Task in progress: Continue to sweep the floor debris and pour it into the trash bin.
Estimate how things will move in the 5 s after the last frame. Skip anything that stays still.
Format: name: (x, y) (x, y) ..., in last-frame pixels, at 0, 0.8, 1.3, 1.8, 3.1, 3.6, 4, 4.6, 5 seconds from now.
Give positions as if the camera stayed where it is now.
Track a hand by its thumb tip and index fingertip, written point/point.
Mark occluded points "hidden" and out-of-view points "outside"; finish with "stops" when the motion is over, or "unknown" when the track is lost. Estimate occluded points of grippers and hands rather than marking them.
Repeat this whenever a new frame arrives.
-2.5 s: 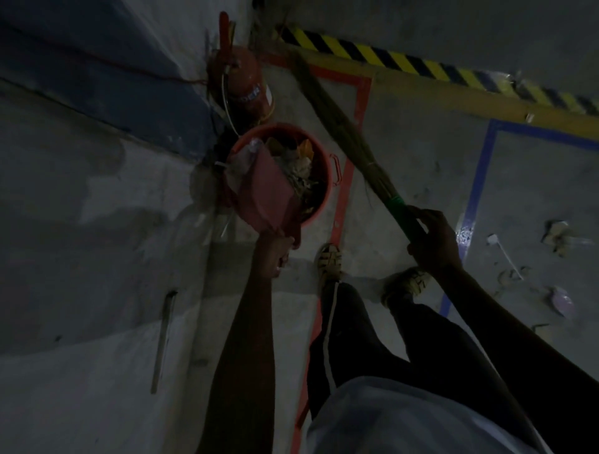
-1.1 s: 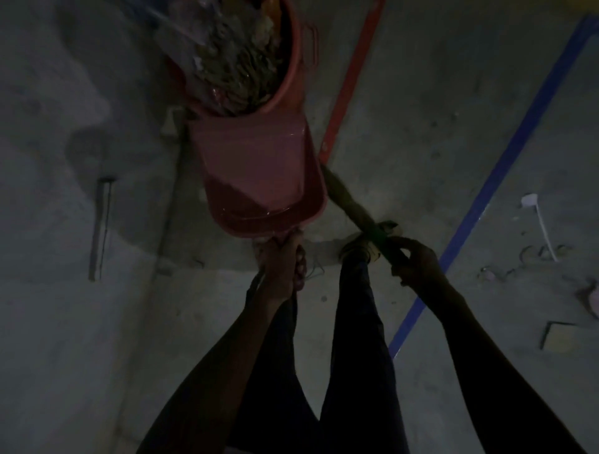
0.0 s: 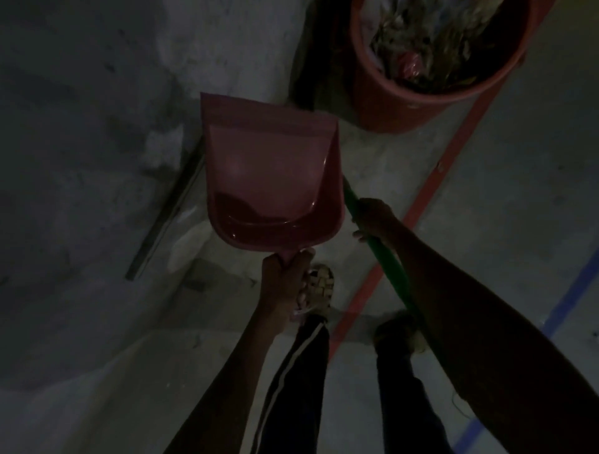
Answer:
pink plastic dustpan: (274, 180) (345, 248) (371, 250) (376, 266) (586, 301) outside outside outside outside
grass broom with green handle: (354, 204) (406, 283) (370, 331) (441, 269) outside outside outside (584, 405) (536, 445)
white plastic straw: hidden (414, 177) (414, 177) (414, 177) hidden outside outside stops
left hand: (312, 251)/(304, 275) (373, 313)/(369, 333) (396, 309)/(390, 331) (396, 323)/(391, 349) (556, 358)/(548, 373) outside outside outside (580, 451)/outside
right hand: (354, 216)/(352, 214) (420, 344)/(422, 315) (379, 346)/(372, 321) (449, 316)/(452, 295) (576, 410)/(583, 397) outside outside (561, 442)/(573, 431) outside

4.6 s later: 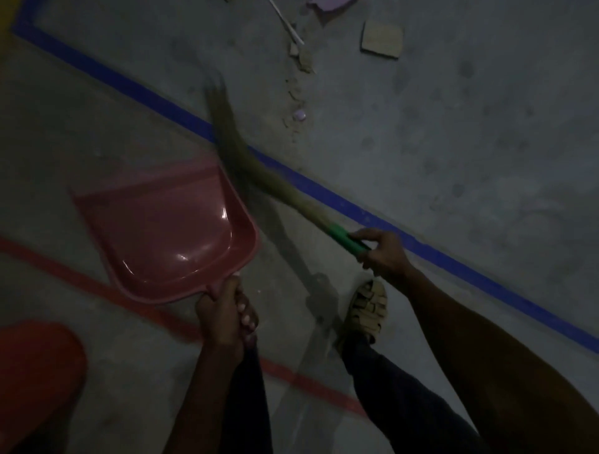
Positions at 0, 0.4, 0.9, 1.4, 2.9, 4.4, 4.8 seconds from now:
pink plastic dustpan: (171, 234) (272, 281) (282, 262) (288, 262) (191, 209) (139, 33) outside
grass broom with green handle: (323, 223) (383, 247) (386, 198) (390, 271) (401, 218) (371, 76) (343, 50)
red and clear plastic wrapper: (329, 4) (329, 4) (329, 4) (329, 4) (329, 4) (329, 4) outside
square cardboard piece: (382, 39) (382, 39) (382, 39) (382, 39) (382, 39) (382, 39) (337, 4)
left hand: (241, 275)/(242, 297) (338, 304)/(347, 331) (344, 292)/(350, 309) (348, 293)/(357, 310) (246, 275)/(238, 300) (204, 99)/(191, 107) (231, 63)/(226, 68)
right hand: (360, 257)/(351, 236) (421, 281)/(412, 260) (407, 245)/(405, 222) (422, 300)/(413, 281) (357, 254)/(385, 249) (338, 117)/(362, 112) (334, 103)/(345, 86)

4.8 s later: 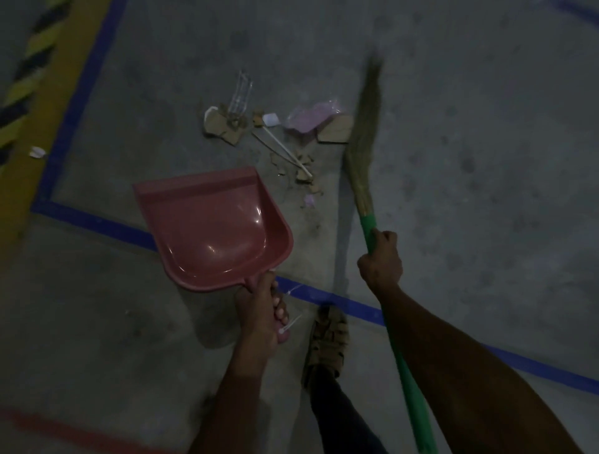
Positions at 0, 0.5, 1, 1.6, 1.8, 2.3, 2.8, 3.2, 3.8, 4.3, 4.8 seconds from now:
pink plastic dustpan: (216, 231) (133, 222) outside outside outside outside outside outside outside outside outside
grass broom with green handle: (365, 208) (305, 198) (138, 165) outside (18, 198) (143, 204) (102, 181) (184, 195) (96, 155) outside (123, 166)
red and clear plastic wrapper: (313, 116) (270, 99) (232, 65) stops
square cardboard piece: (336, 129) (280, 139) stops
white plastic straw: (287, 152) (265, 166) stops
small white paper scrap: (37, 152) (37, 152) (37, 152) (37, 152) (37, 152) (95, 114) (72, 113) (164, 124) (215, 131) stops
left hand: (275, 274)/(274, 288) (182, 274)/(176, 287) (57, 259)/(48, 270) outside outside (32, 300)/(17, 316) (39, 307)/(22, 322) (41, 278)/(23, 296) (29, 287)/(9, 307) outside outside
right hand: (367, 260)/(373, 238) (305, 254)/(321, 230) (154, 211)/(166, 186) (20, 221)/(28, 207) (52, 217)/(63, 209) (159, 253)/(177, 227) (121, 221)/(123, 204) (197, 241)/(207, 219) (123, 207)/(129, 174) (19, 148)/(24, 142) (137, 201)/(147, 198)

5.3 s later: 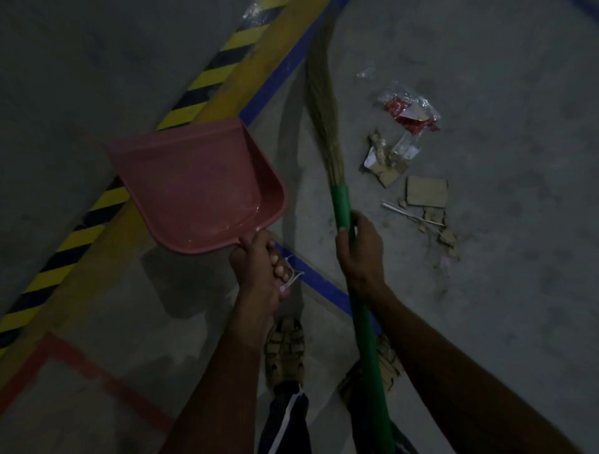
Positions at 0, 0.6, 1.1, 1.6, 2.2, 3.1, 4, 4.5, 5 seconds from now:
pink plastic dustpan: (200, 187) (262, 181) (341, 190) (360, 215) (363, 227) (372, 228) (362, 228) (384, 236) (409, 265)
grass broom with green handle: (338, 180) (406, 203) (438, 235) (459, 233) (497, 228) (462, 243) (412, 259) (452, 281) (448, 307)
red and clear plastic wrapper: (411, 111) (411, 111) (411, 111) (411, 111) (411, 111) (410, 165) (342, 199) (340, 218) (360, 242)
square cardboard piece: (427, 192) (427, 192) (427, 192) (427, 192) (427, 192) (422, 195) (361, 225) (375, 242) (391, 270)
white plastic straw: (413, 214) (413, 214) (413, 214) (413, 214) (413, 214) (413, 214) (403, 244) (405, 259) (406, 264)
clear plastic packet: (405, 147) (405, 147) (405, 147) (405, 147) (405, 147) (400, 183) (346, 227) (352, 245) (366, 267)
left hand: (275, 236)/(271, 249) (329, 232)/(326, 248) (386, 253)/(384, 266) (383, 266)/(382, 276) (354, 270)/(352, 271) (342, 264)/(342, 261) (334, 251)/(334, 248) (347, 262)/(349, 261) (365, 284)/(368, 283)
right hand: (342, 228)/(349, 215) (403, 240)/(403, 235) (435, 283)/(446, 265) (459, 279)/(474, 262) (480, 270)/(501, 256) (459, 288)/(472, 270) (420, 306)/(430, 284) (440, 322)/(458, 309) (435, 348)/(454, 334)

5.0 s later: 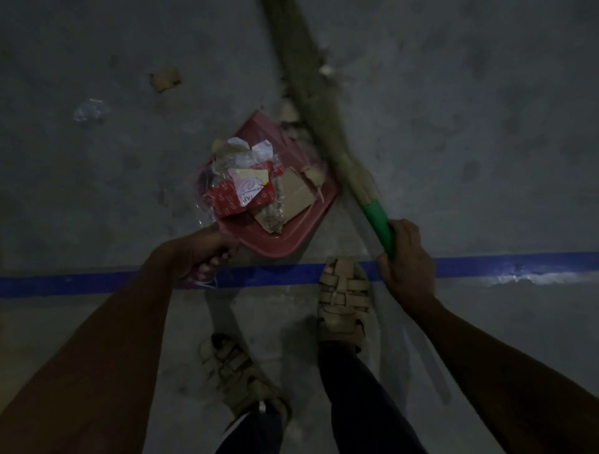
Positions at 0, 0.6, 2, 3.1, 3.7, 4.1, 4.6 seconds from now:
pink plastic dustpan: (268, 187) (281, 201) (286, 217) (216, 215) (159, 252) (104, 280) (101, 263)
grass broom with green handle: (365, 195) (385, 206) (349, 240) (307, 212) (253, 180) (191, 156) (183, 224)
red and clear plastic wrapper: (241, 190) (249, 210) (252, 228) (184, 231) (135, 283) (84, 311) (78, 287)
square cardboard piece: (289, 197) (305, 212) (298, 237) (241, 221) (184, 249) (125, 273) (119, 264)
white plastic straw: (285, 179) (303, 185) hidden hidden (150, 232) (85, 261) outside
clear plastic packet: (273, 211) (285, 220) hidden (232, 229) (181, 253) (133, 277) (128, 261)
left hand: (231, 253)/(221, 255) (255, 270)/(241, 271) (262, 284)/(251, 289) (206, 284)/(192, 289) (181, 321)/(163, 335) (137, 341)/(119, 358) (131, 321)/(115, 333)
right hand: (381, 256)/(390, 223) (401, 269)/(413, 238) (384, 297)/(386, 263) (348, 258)/(344, 229) (295, 232)/(289, 197) (238, 206)/(225, 172) (242, 240)/(217, 217)

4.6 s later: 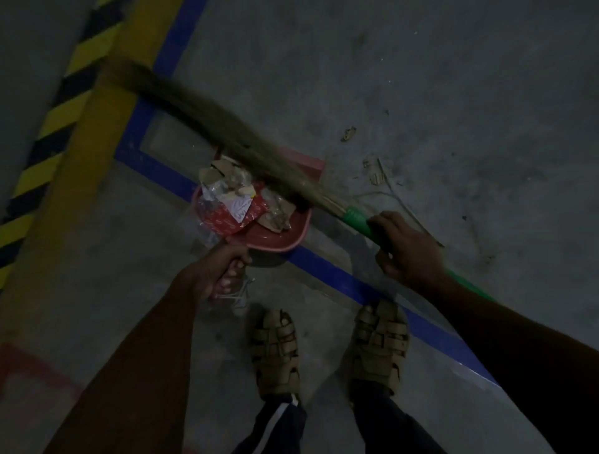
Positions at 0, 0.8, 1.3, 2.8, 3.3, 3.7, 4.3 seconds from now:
pink plastic dustpan: (257, 199) outside hidden hidden hidden hidden hidden
grass broom with green handle: (335, 208) (265, 243) hidden hidden hidden hidden hidden
red and clear plastic wrapper: (231, 209) outside hidden hidden hidden hidden hidden
square cardboard piece: (276, 212) outside hidden hidden hidden hidden hidden
white plastic straw: (217, 179) outside hidden hidden hidden hidden hidden
left hand: (250, 263)/(236, 266) (11, 429)/outside unknown
right hand: (379, 254)/(371, 221) (429, 436)/(401, 320) unknown

